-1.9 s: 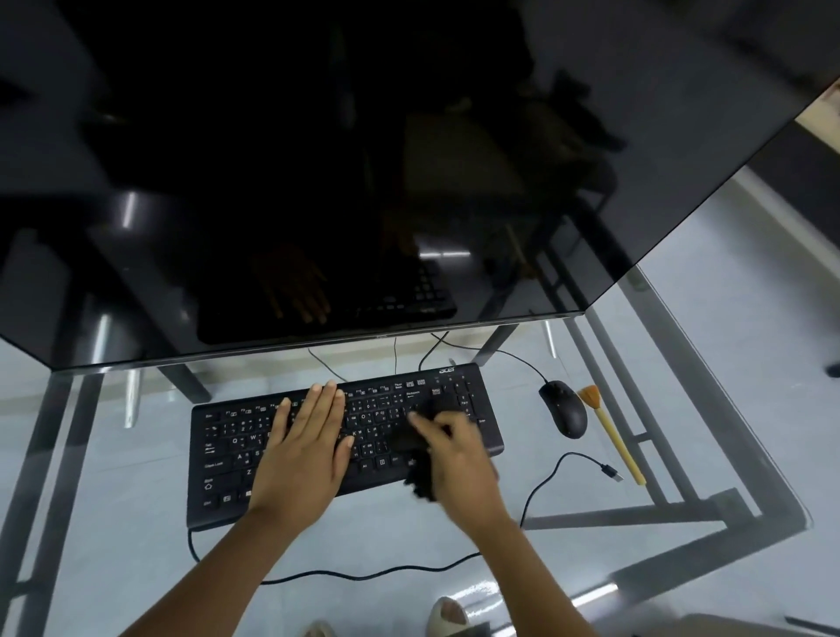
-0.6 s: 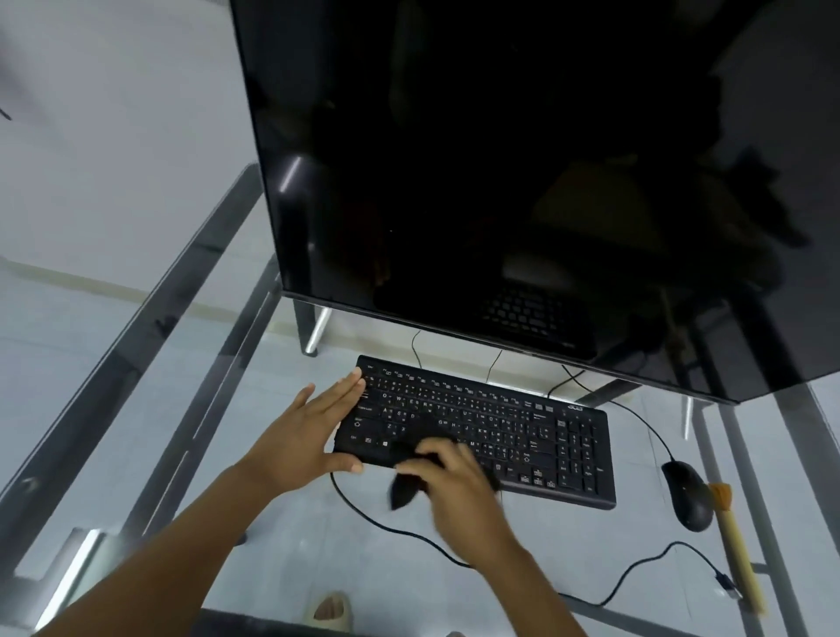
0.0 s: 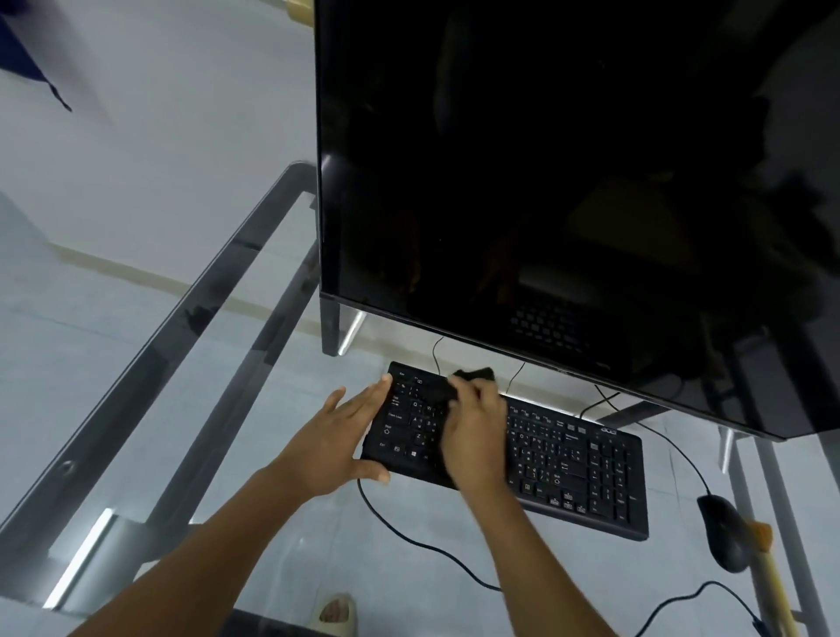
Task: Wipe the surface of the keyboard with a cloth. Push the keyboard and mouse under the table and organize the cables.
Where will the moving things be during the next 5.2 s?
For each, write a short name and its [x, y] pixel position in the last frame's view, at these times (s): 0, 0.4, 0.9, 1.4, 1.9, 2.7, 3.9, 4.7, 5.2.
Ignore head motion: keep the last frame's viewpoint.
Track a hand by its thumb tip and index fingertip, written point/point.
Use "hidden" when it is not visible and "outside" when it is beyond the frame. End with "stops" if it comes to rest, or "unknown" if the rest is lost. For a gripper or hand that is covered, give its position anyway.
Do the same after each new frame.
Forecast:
black cloth: [457, 401] [458, 399] [443, 424] [498, 436] [524, 457] [554, 489] [634, 504] outside [813, 594]
left hand: [397, 477]/[389, 374] [396, 474]/[387, 373] [396, 478]/[389, 376] [467, 423]/[464, 381] [504, 445]/[493, 398] [506, 445]/[494, 399] [655, 484]/[669, 485] outside/[832, 544] [809, 590]/[809, 567]
right hand: [458, 409]/[450, 379] [446, 402]/[443, 378] [411, 423]/[415, 408] [491, 430]/[488, 418] [534, 452]/[549, 418] [555, 510]/[559, 454] [677, 498]/[657, 474] outside outside

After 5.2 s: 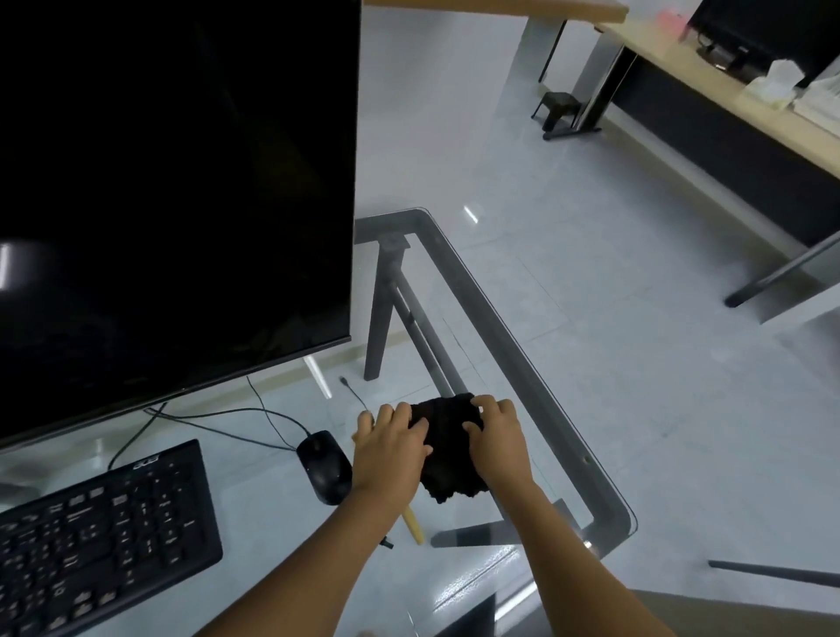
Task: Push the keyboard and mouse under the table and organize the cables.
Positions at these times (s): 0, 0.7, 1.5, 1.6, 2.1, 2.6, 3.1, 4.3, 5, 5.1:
black keyboard: [46, 565] [25, 581] [39, 576] [34, 582] outside outside outside outside outside outside
black cloth: [448, 445] [424, 455] stops
black wired mouse: [325, 466] [325, 466] [325, 466] [325, 466] [325, 466] [325, 466] [325, 466] [279, 394] stops
left hand: [427, 454]/[421, 433] outside outside outside outside outside outside [137, 510]/[129, 464] outside outside
right hand: [473, 419]/[476, 399] [148, 497]/[155, 464] [169, 526]/[203, 512] [170, 528]/[199, 511] [124, 489]/[156, 459] [115, 464]/[150, 435] [116, 467]/[150, 445] [270, 414]/[293, 382] [124, 515]/[125, 471] [49, 553]/[51, 504]

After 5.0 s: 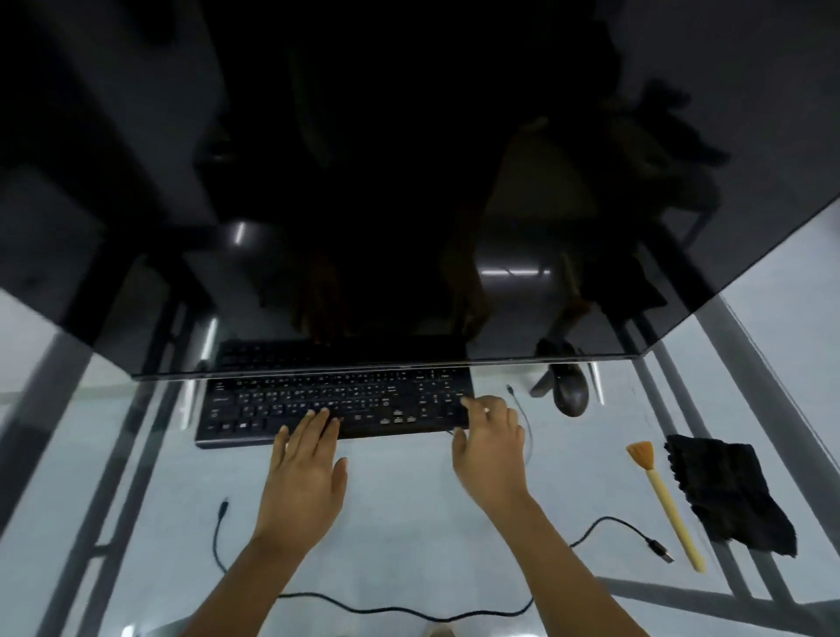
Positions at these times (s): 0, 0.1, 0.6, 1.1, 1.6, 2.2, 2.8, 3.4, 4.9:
black USB cable: [446, 619] [446, 619] [439, 610] [442, 628] [484, 495] [307, 404] hidden hidden [334, 369]
left hand: [340, 459]/[329, 429] [294, 476]/[284, 440] [206, 536]/[210, 511] [209, 445]/[206, 419] [301, 395]/[297, 474] [173, 155]/[219, 113] unknown
right hand: [460, 441]/[463, 408] [420, 449]/[421, 414] [268, 518]/[271, 479] [237, 503]/[234, 486] [376, 383]/[345, 385] [374, 428]/[353, 448] [273, 195]/[256, 248] unknown

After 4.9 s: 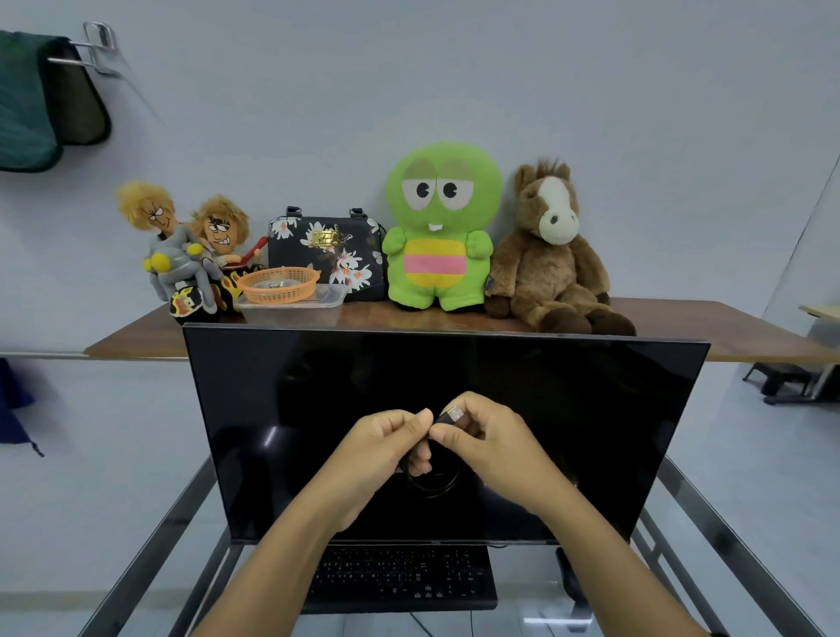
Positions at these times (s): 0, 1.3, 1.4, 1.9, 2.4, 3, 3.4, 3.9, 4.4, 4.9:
black USB cable: [432, 462] [473, 482] [486, 496] [531, 591] [527, 579] [517, 577] [518, 572] [513, 555] stops
left hand: [433, 416]/[436, 445] [469, 450]/[479, 449] [479, 464]/[485, 461] [542, 563]/[538, 550] [528, 627]/[509, 614] [517, 613]/[496, 584] [514, 626]/[496, 595] [508, 609]/[492, 577] [553, 629]/[538, 586] outside/[660, 634]
right hand: [432, 429]/[440, 435] [492, 456]/[473, 462] [500, 477]/[492, 457] [553, 580]/[542, 587] [544, 582]/[541, 598] [524, 612]/[523, 583] [525, 629]/[515, 600] [516, 599]/[514, 572] [569, 614]/[568, 582] outside

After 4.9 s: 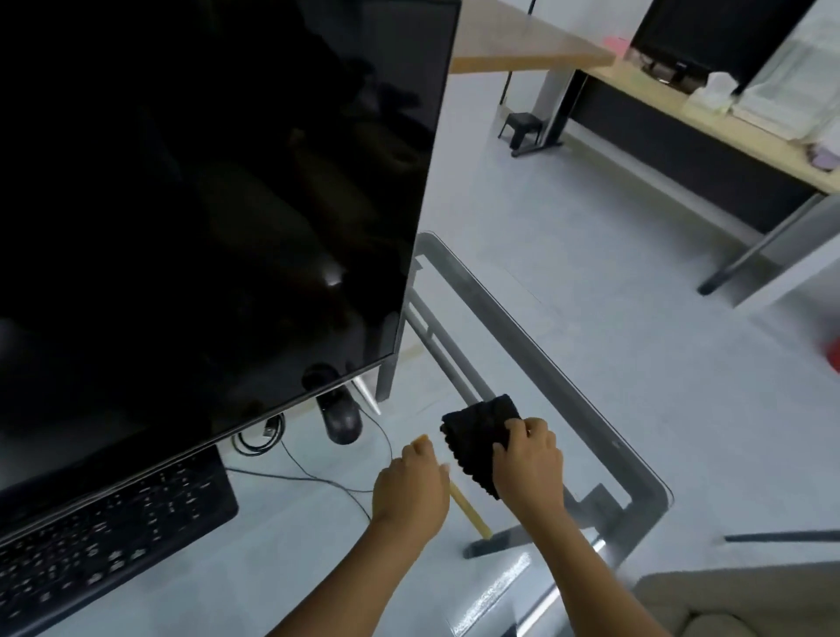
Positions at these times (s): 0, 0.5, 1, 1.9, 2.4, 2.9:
black cloth: [483, 440] [488, 445] [616, 228] [455, 21] [441, 31] [436, 13]
yellow-handled brush: [454, 491] [456, 493] [631, 203] outside outside outside
left hand: [441, 457]/[427, 440] [442, 448]/[430, 429] [546, 168]/[549, 145] outside outside/[360, 8] [365, 5]/[363, 12]
right hand: [500, 442]/[509, 427] [500, 430]/[511, 434] [630, 184]/[615, 190] outside [472, 7]/[480, 36] [448, 18]/[450, 3]

